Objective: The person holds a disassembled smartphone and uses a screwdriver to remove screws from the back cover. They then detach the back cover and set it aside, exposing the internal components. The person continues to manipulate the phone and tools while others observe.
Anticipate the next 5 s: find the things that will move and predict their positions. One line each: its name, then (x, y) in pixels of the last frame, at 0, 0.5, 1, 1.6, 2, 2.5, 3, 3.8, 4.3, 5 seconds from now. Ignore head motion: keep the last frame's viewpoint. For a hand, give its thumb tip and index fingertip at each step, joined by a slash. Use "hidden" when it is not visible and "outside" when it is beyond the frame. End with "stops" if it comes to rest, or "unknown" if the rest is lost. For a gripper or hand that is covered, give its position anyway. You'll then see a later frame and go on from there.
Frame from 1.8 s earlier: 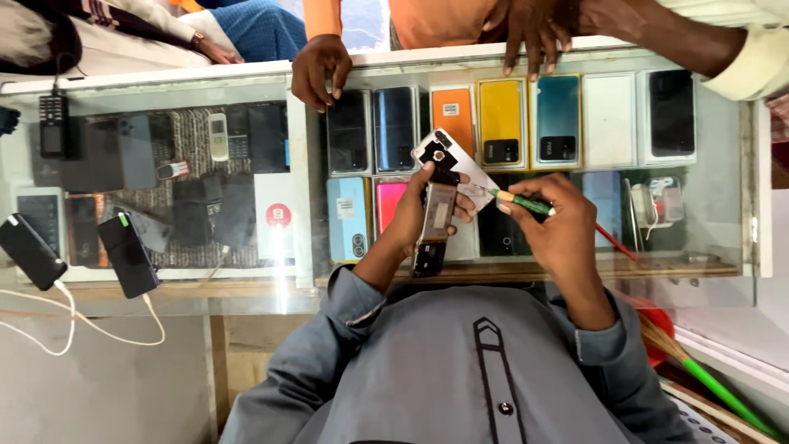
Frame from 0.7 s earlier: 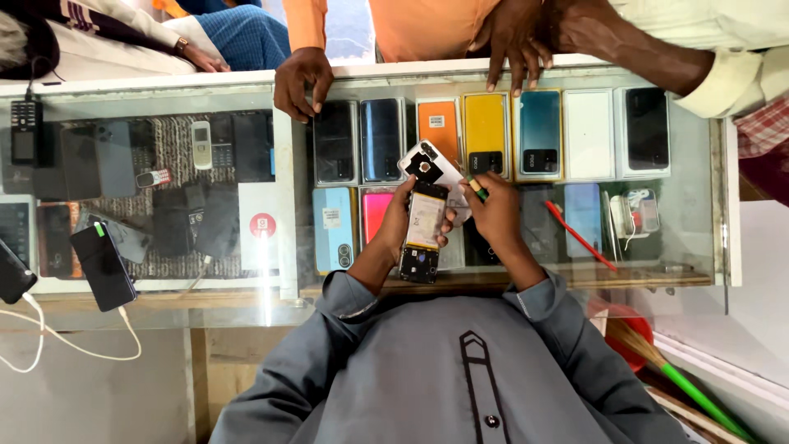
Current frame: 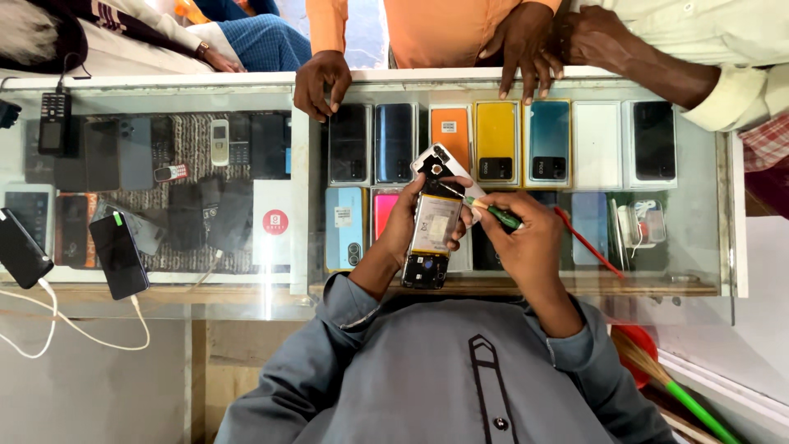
opened smartphone with exposed battery: (433, 232) (432, 231) (433, 229) (428, 231) (426, 232) (422, 233) (424, 233) (434, 216) (433, 228) (427, 239)
green-handled screwdriver: (483, 207) (486, 207) (494, 208) (486, 202) (484, 200) (482, 201) (488, 203) (514, 216) (488, 204) (485, 208)
left hand: (419, 172)/(468, 183) (422, 173)/(465, 184) (425, 171)/(466, 181) (432, 180)/(460, 189) (428, 177)/(457, 190) (426, 178)/(456, 191) (427, 178)/(457, 193) (422, 161)/(463, 181) (420, 168)/(470, 189) (431, 182)/(456, 202)
right hand: (479, 211)/(486, 200) (482, 207)/(486, 198) (483, 204)/(490, 195) (490, 199)/(498, 169) (486, 197)/(490, 173) (479, 202)/(486, 183) (481, 203)/(488, 190) (506, 213)/(517, 208) (475, 199)/(483, 193) (477, 203)/(492, 203)

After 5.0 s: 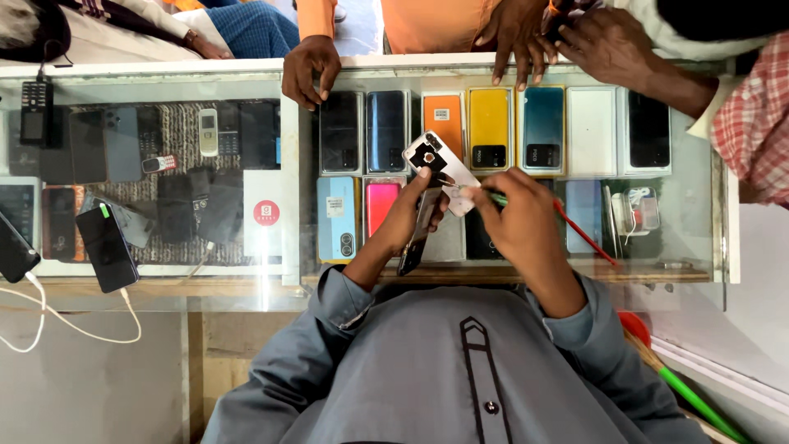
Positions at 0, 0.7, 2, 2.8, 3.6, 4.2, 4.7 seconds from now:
opened smartphone with exposed battery: (420, 227) (419, 224) (417, 226) (418, 226) (418, 220) (424, 200) (434, 232)
green-handled screwdriver: (478, 194) (475, 188) (473, 192) (474, 192) (481, 197) (517, 204) (490, 204)
black plastic speaker cover: (435, 183) (433, 183) (429, 184) (432, 185) (425, 177) (427, 159) (444, 180)
left hand: (423, 169)/(449, 189) (419, 168)/(449, 194) (416, 168)/(447, 194) (418, 168)/(448, 194) (405, 160)/(453, 185) (408, 147)/(452, 162) (408, 160)/(474, 191)
right hand: (469, 189)/(485, 189) (477, 189)/(481, 165) (466, 192)/(470, 177) (467, 196)/(476, 178) (478, 204)/(486, 190) (517, 202)/(518, 193) (488, 207)/(496, 191)

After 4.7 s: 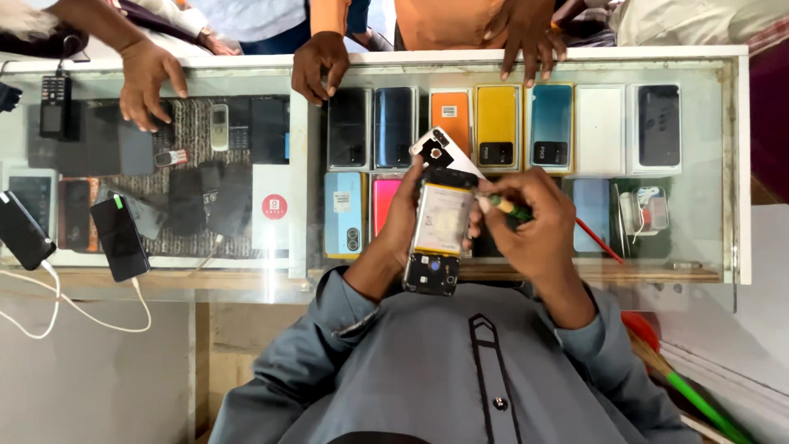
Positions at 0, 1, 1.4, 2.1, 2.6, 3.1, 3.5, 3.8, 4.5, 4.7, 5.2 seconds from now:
opened smartphone with exposed battery: (440, 229) (437, 252) (439, 250) (437, 257) (431, 282) (431, 291) (432, 291) (428, 288) (439, 294) (445, 293) (473, 303)
green-handled screwdriver: (497, 201) (457, 231) (473, 225) (670, 257) (562, 360) (566, 330) (572, 314) (588, 308) (718, 316) (704, 305) (676, 297)
black plastic speaker cover: (451, 178) (449, 199) (456, 199) (599, 219) (551, 280) (577, 254) (562, 253) (554, 254) (693, 279) (671, 253) (619, 235)
left hand: (415, 157)/(480, 189) (437, 186)/(462, 216) (429, 187)/(465, 221) (402, 171)/(502, 199) (390, 211)/(488, 242) (402, 234)/(497, 249) (408, 216)/(500, 239) (403, 204)/(486, 214) (386, 196)/(515, 255) (399, 196)/(516, 249) (449, 237)/(514, 241)
right hand: (494, 204)/(502, 188) (455, 222)/(456, 184) (449, 206)/(454, 185) (609, 235)/(626, 223) (532, 297)/(544, 303) (548, 295)/(544, 272) (548, 263)/(554, 260) (557, 252)/(568, 242) (654, 257)/(671, 251) (657, 244)/(677, 239) (616, 256)/(658, 239)

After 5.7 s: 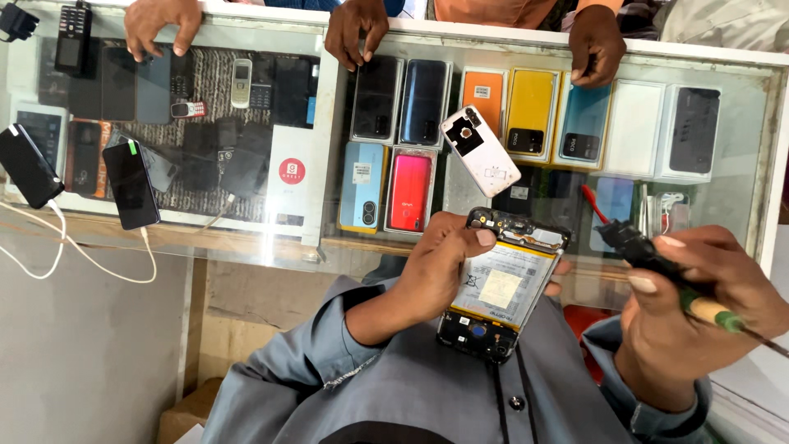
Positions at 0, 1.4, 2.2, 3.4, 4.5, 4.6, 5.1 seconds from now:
opened smartphone with exposed battery: (503, 284) (506, 283) (510, 294) (519, 303) (511, 286) (509, 286) (504, 287)
green-handled screwdriver: (709, 311) (610, 293) (598, 308) (606, 322) (633, 255) (627, 253) (627, 234)
black plastic speaker cover: (637, 248) (542, 234) (542, 246) (548, 259) (532, 236) (529, 234) (522, 234)
left hand: (488, 240)/(537, 226) (509, 245)/(552, 216) (516, 248)/(549, 249) (520, 265)/(549, 269) (493, 240)/(512, 251) (490, 238)/(507, 245) (482, 238)/(504, 243)
right hand: (630, 261)/(666, 247) (547, 256)/(581, 222) (546, 268)/(573, 230) (553, 282)/(573, 251) (579, 240)/(571, 232) (578, 237)/(567, 228) (579, 240)/(562, 233)

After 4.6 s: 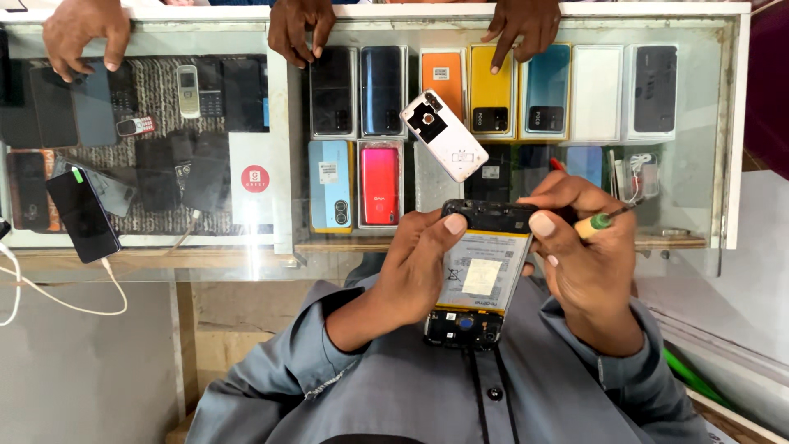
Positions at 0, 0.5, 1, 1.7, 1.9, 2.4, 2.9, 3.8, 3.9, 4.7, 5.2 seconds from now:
opened smartphone with exposed battery: (478, 271) (473, 273) (477, 274) (474, 271) (475, 272) (478, 273) (477, 271) (483, 270) (482, 270) (486, 274) (406, 225)
green-handled screwdriver: (589, 226) (588, 206) (584, 207) (576, 215) (584, 204) (591, 208) (587, 213) (582, 218) (573, 220) (577, 217) (601, 166)
black plastic speaker cover: (493, 216) (486, 216) (490, 221) (484, 215) (486, 217) (485, 219) (484, 215) (493, 213) (493, 214) (501, 222) (391, 163)
left hand: (455, 224)/(475, 227) (447, 224)/(471, 226) (448, 230)/(467, 227) (450, 225)/(487, 235) (451, 224)/(483, 239) (450, 227)/(472, 240) (454, 224)/(484, 244) (463, 223)/(491, 237) (463, 223)/(483, 243) (473, 242)/(496, 240) (365, 180)/(385, 183)
right hand: (540, 215)/(529, 206) (541, 217)/(525, 211) (538, 228)/(523, 214) (537, 218)/(525, 208) (538, 221)/(523, 213) (540, 226)/(536, 215) (534, 220)/(535, 215) (515, 215)/(511, 212) (516, 216)/(511, 212) (512, 223)/(507, 214) (556, 156)/(559, 149)

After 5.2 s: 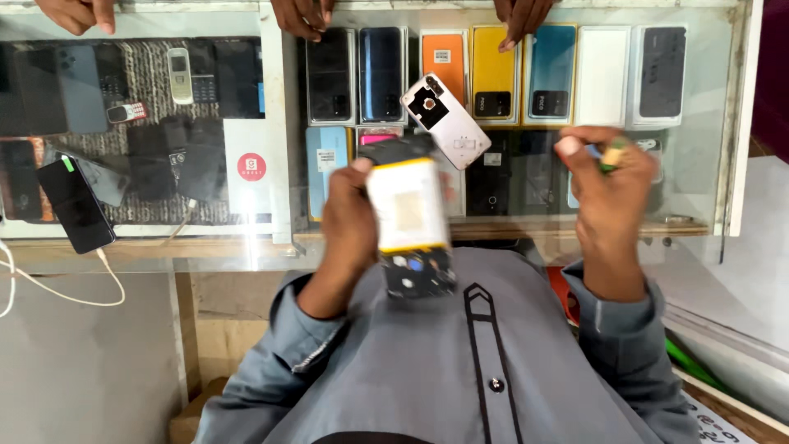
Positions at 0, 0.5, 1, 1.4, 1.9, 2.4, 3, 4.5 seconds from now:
opened smartphone with exposed battery: (408, 213) (393, 216) (418, 222) (428, 220) (452, 225) (449, 227) (451, 228) (453, 234)
green-handled screwdriver: (613, 155) (484, 143) (476, 140) (508, 136) (508, 206) (529, 172) (525, 151) (519, 147)
black plastic speaker cover: (394, 149) (379, 157) (413, 162) (429, 160) (454, 162) (453, 164) stops
left hand: (367, 167)/(388, 170) (349, 168)/(405, 161) (388, 183)/(391, 187) (400, 174)/(419, 189) (436, 170)/(449, 194) (436, 169)/(456, 191) (438, 169)/(466, 185) (459, 181)/(477, 181)
right hand: (566, 144)/(569, 138) (476, 145)/(479, 137) (473, 146)/(479, 140) (491, 130)/(498, 127) (467, 174)/(478, 165) (474, 177)/(477, 161) (474, 175)/(480, 161) (481, 172)/(485, 158)

